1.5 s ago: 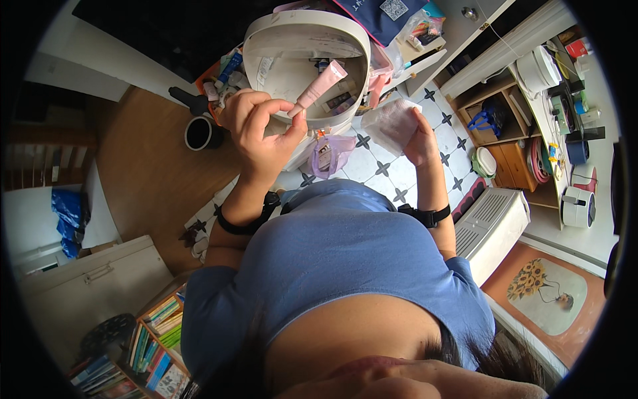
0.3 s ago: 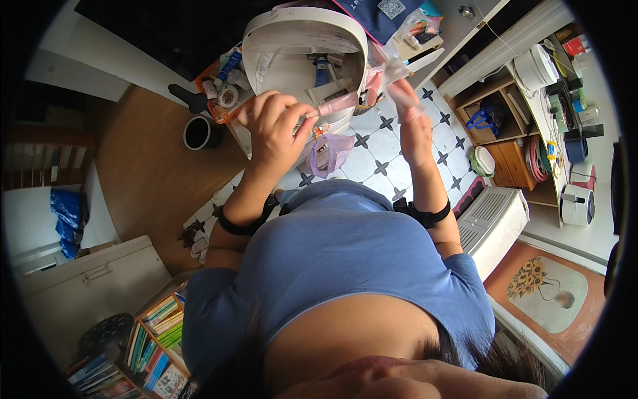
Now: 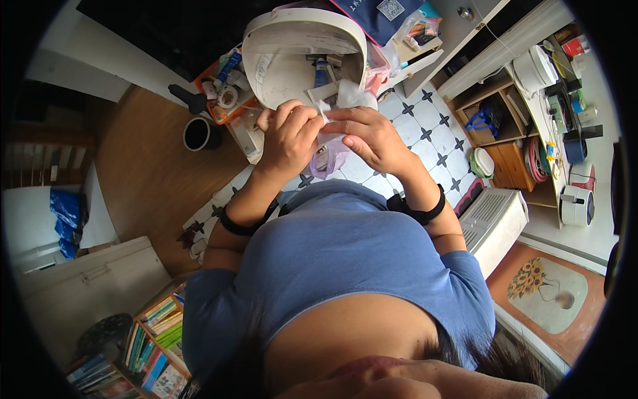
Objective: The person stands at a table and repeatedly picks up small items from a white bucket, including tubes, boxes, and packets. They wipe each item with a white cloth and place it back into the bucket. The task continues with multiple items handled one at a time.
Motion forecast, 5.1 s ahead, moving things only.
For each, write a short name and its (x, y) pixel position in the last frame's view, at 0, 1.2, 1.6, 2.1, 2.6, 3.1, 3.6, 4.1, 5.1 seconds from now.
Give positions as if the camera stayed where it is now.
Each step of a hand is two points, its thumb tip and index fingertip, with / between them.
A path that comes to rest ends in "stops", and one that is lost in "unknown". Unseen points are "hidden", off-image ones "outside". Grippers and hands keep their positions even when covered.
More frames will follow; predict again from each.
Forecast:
pink cosmetic tube: (330, 106) hidden hidden hidden (342, 87) (341, 96) (340, 101) (333, 123) (331, 133)
white wiping cloth: (354, 98) (350, 155) (349, 142) (356, 120) (339, 108) (337, 127) (350, 131) (349, 140) (358, 152)
left hand: (312, 131)/(321, 121) (335, 146)/(338, 123) (335, 144)/(331, 114) (358, 157)/(352, 152) (339, 128)/(349, 122) (336, 116)/(344, 120) (312, 105)/(320, 105) (324, 121)/(321, 115) (319, 124)/(313, 121)
right hand: (341, 146)/(331, 128) (339, 147)/(336, 142) (342, 128)/(350, 128) (362, 97)/(348, 103) (345, 107)/(336, 78) (341, 111)/(324, 102) (343, 108)/(329, 104) (338, 126)/(323, 129) (337, 120)/(333, 140)

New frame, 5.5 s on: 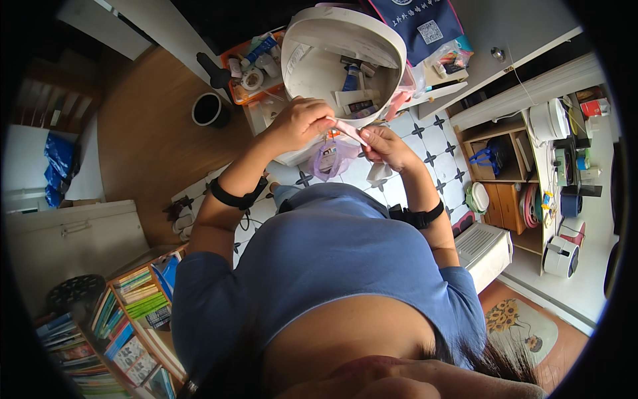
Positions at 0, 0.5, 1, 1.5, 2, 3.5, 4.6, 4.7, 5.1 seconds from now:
pink cosmetic tube: (347, 130) (239, 82) (235, 66) stops
white wiping cloth: (378, 168) (388, 161) (399, 171) (411, 149) (425, 161) (374, 82) (393, 102) (394, 101) (392, 94)
cream-white cosmetic tube: (355, 98) (355, 98) (355, 98) (355, 98) (356, 92) hidden (389, 129) (388, 129) (386, 116)
left hand: (333, 124)/(327, 121) (234, 91)/(239, 96) (237, 68)/(238, 70) (344, 103)/(343, 91) (347, 100)/(344, 87) (367, 120)/(376, 114) (373, 134)/(373, 137) (372, 143)/(372, 140) (370, 129)/(368, 123)
right hand: (362, 129)/(365, 148) (392, 120)/(385, 134) (411, 134)/(404, 140) (426, 142)/(420, 129) (458, 165)/(446, 156) (371, 106)/(386, 75) (413, 99)/(411, 93) (417, 99)/(414, 92) (418, 102)/(404, 90)

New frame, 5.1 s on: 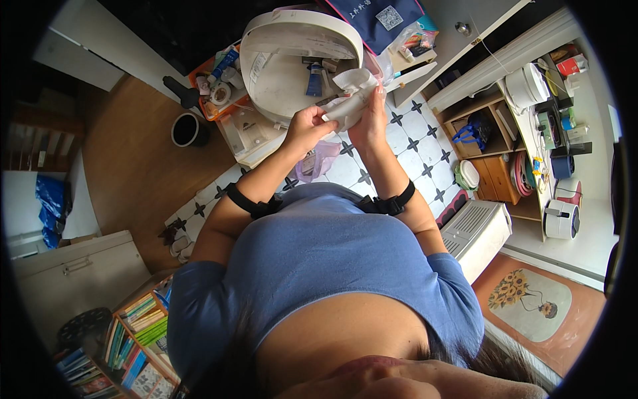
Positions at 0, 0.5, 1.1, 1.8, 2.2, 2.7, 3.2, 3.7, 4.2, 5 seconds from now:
white wiping cloth: (354, 85) (344, 100) (360, 86) (341, 82) (349, 97) (363, 100) (341, 128) (337, 144) (357, 151) (332, 151)
cream-white cosmetic tube: (347, 108) (352, 81) (350, 76) (354, 98) (356, 102) (345, 120) (333, 124) (335, 133) (337, 140) (325, 150)
left hand: (337, 124)/(334, 118) (331, 104)/(323, 106) (333, 108)/(328, 115) (340, 123)/(335, 134) (340, 134)/(336, 135) (338, 128)/(333, 139) (328, 129)/(334, 135) (327, 135)/(337, 142) (319, 131)/(318, 134) (316, 155)/(304, 153)
right hand: (381, 88)/(365, 79) (364, 100)/(345, 80) (360, 100)/(356, 68) (366, 86)/(363, 72) (353, 99)/(370, 81) (393, 93)/(357, 96) (357, 134)/(337, 107) (341, 130)/(345, 129) (343, 124)/(332, 138) (335, 162)/(332, 144)

